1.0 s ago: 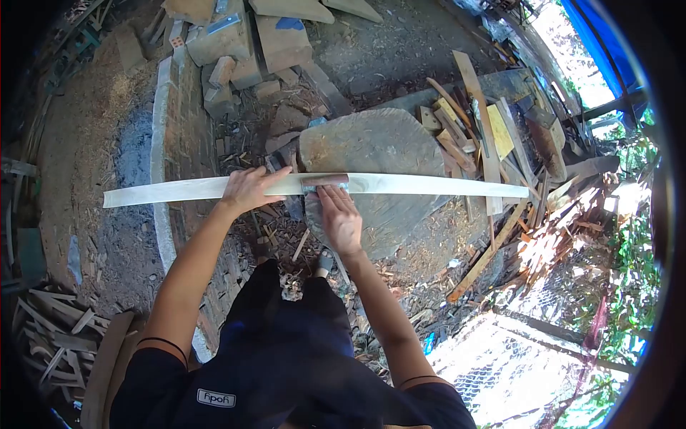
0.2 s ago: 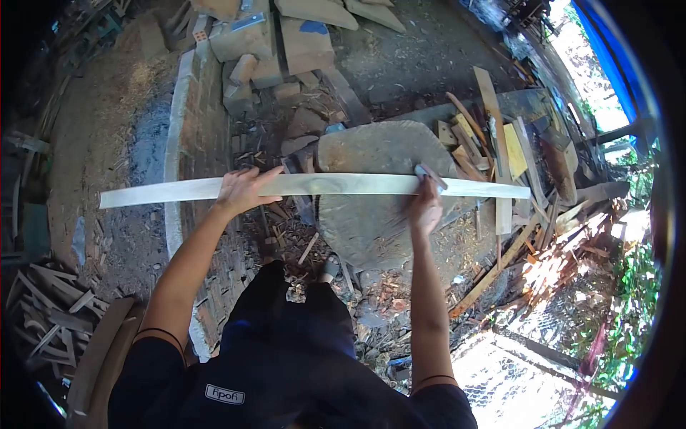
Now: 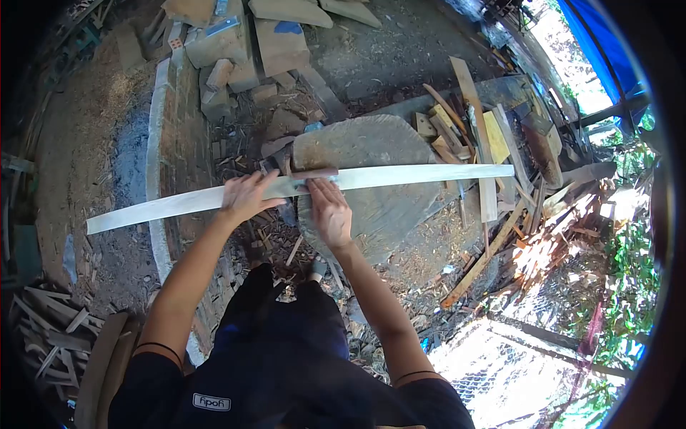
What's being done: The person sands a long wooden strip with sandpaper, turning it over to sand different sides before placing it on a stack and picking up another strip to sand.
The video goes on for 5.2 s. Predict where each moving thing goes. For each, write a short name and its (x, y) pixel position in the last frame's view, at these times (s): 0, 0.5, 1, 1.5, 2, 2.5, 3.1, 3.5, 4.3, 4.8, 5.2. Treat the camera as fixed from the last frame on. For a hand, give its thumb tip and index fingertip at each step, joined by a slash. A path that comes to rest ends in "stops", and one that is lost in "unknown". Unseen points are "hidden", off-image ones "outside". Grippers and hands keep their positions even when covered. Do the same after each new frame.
long pale wooden strip: (289, 186) (295, 186) (292, 186) (277, 194) (281, 188) (267, 196) (252, 207) (255, 205) (280, 187) (265, 191) (256, 196)
folded brown sandpaper: (316, 176) (338, 176) (354, 172) (350, 173) (370, 166) (384, 163) (446, 162) (380, 166) (416, 149) (330, 162) (278, 185)
left hand: (278, 203)/(274, 169) (271, 207)/(266, 174) (285, 203)/(299, 177) (256, 214)/(268, 187) (286, 203)/(299, 176) (243, 218)/(255, 189) (216, 235)/(222, 207) (215, 233)/(223, 204) (285, 206)/(281, 173) (233, 219)/(220, 198) (233, 219)/(223, 203)
right hand: (327, 192)/(322, 178) (351, 187)/(348, 177) (363, 185)/(357, 172) (358, 186)/(356, 174) (374, 179)/(372, 168) (385, 177)/(382, 167) (438, 162)/(435, 158) (389, 173)/(387, 163) (409, 155)/(408, 150) (337, 178)/(330, 171) (291, 196)/(282, 188)

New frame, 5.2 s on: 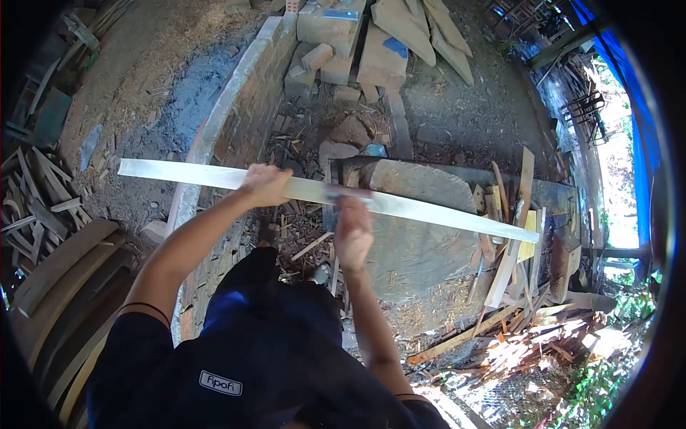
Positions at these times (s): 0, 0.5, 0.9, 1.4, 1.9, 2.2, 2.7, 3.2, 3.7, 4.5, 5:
long pale wooden strip: (317, 191) (335, 196) (336, 195) (346, 197) (366, 205) (369, 209) (389, 207) (426, 216) (440, 220) (423, 216) (346, 198)
folded brown sandpaper: (349, 194) (393, 197) (429, 203) (463, 219) (482, 221) (431, 207) (435, 210) (480, 220) (517, 238) (451, 216) (400, 203)
left hand: (286, 201)/(283, 182) (268, 195)/(266, 177) (281, 196)/(279, 178) (284, 196)/(283, 176) (249, 193)/(250, 169) (238, 191)/(242, 167) (336, 215)/(354, 191) (422, 207)/(437, 191) (420, 207)/(433, 193) (421, 206)/(437, 192) (246, 204)/(257, 163)
right hand: (356, 210)/(351, 199) (392, 208)/(390, 199) (417, 210)/(419, 202) (449, 223)/(451, 215) (470, 220)/(469, 213) (431, 223)/(430, 210) (438, 222)/(437, 212) (466, 230)/(469, 220) (512, 242)/(513, 235) (453, 234)/(455, 222) (402, 218)/(401, 207)

